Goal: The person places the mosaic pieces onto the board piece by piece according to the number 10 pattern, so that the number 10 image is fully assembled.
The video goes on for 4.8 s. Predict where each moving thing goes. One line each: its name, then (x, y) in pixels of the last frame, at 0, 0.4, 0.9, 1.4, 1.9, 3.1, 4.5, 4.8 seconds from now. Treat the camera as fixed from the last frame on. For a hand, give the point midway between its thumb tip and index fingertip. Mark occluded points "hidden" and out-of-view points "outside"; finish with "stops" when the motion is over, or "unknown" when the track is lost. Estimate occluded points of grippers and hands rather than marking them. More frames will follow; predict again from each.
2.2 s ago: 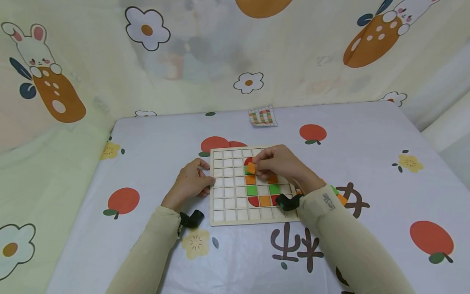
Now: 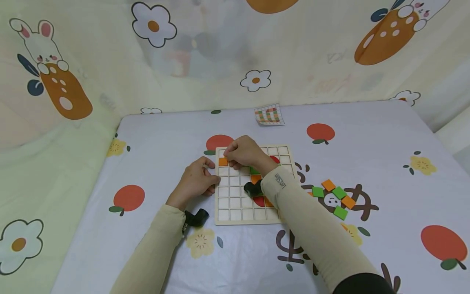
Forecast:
green square tile: (318, 192) (318, 192) (318, 192) (318, 192) (319, 192) (277, 169) (240, 161) (236, 160)
right hand: (232, 156) (232, 157) (269, 161) (318, 186) (321, 192) (284, 164) (249, 156) (245, 155)

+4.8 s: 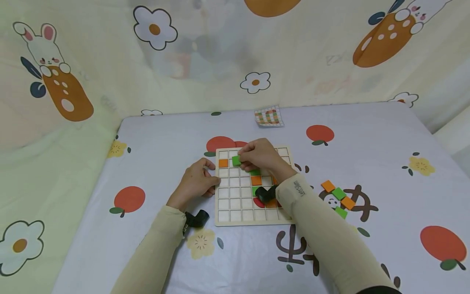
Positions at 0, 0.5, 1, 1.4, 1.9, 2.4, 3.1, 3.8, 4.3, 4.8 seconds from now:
orange square tile: (308, 197) (308, 197) (308, 197) (308, 197) (308, 197) (308, 197) (309, 197) (292, 187) (270, 181) (257, 176)
right hand: (245, 156) (244, 157) (243, 158) (253, 155) (307, 181) (317, 196) (316, 193) (300, 182) (279, 176) (266, 172)

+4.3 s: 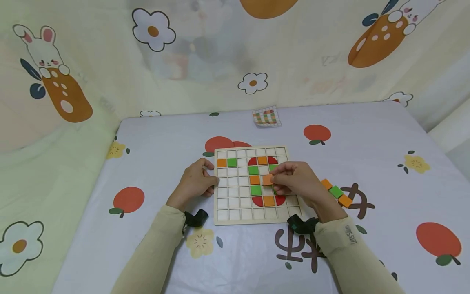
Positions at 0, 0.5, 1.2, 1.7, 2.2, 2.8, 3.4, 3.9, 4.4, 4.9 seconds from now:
orange square tile: (268, 180) (255, 175) (242, 172) (236, 168) (234, 170) stops
green square tile: (336, 192) (336, 192) (336, 192) (336, 192) (336, 192) (336, 192) (336, 192) (336, 192) (335, 192) (325, 186)
right hand: (277, 175) (264, 172) (251, 168) (245, 165) (243, 166) (242, 167) (263, 165) (328, 176) (336, 190) (331, 182)

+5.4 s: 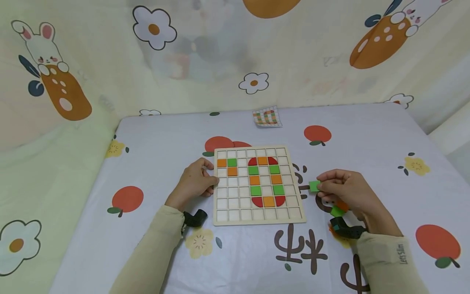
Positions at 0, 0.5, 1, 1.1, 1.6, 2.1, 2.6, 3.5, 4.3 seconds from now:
green square tile: (315, 186) (305, 184) (289, 181) (284, 180) (260, 177) (243, 179) (236, 180) stops
right hand: (322, 181) (314, 180) (296, 176) (292, 175) (270, 173) (253, 173) (245, 175) (242, 176) (312, 176)

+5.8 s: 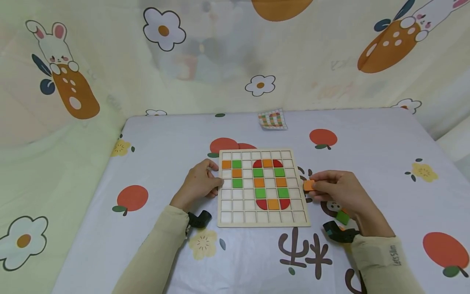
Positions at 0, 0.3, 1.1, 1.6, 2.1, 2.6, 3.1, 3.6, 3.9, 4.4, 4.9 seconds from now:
orange square tile: (309, 185) (295, 186) (267, 186) (254, 189) (244, 190) (239, 191) stops
right hand: (315, 179) (302, 180) (275, 181) (264, 183) (252, 185) (248, 187) (248, 188) (251, 186) (289, 189) (342, 211) (344, 215)

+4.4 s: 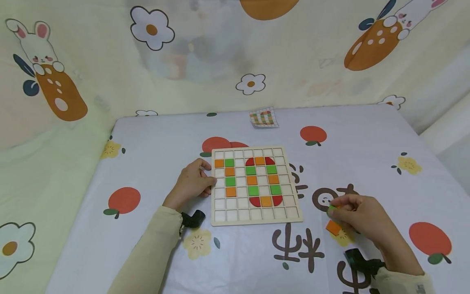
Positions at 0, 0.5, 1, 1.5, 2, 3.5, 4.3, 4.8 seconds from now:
green square tile: (332, 211) (331, 213) (309, 203) (288, 196) (278, 194) (243, 200) (232, 202) (230, 202)
right hand: (333, 206) (334, 209) (315, 197) (295, 190) (287, 189) (253, 195) (242, 198) (242, 198)

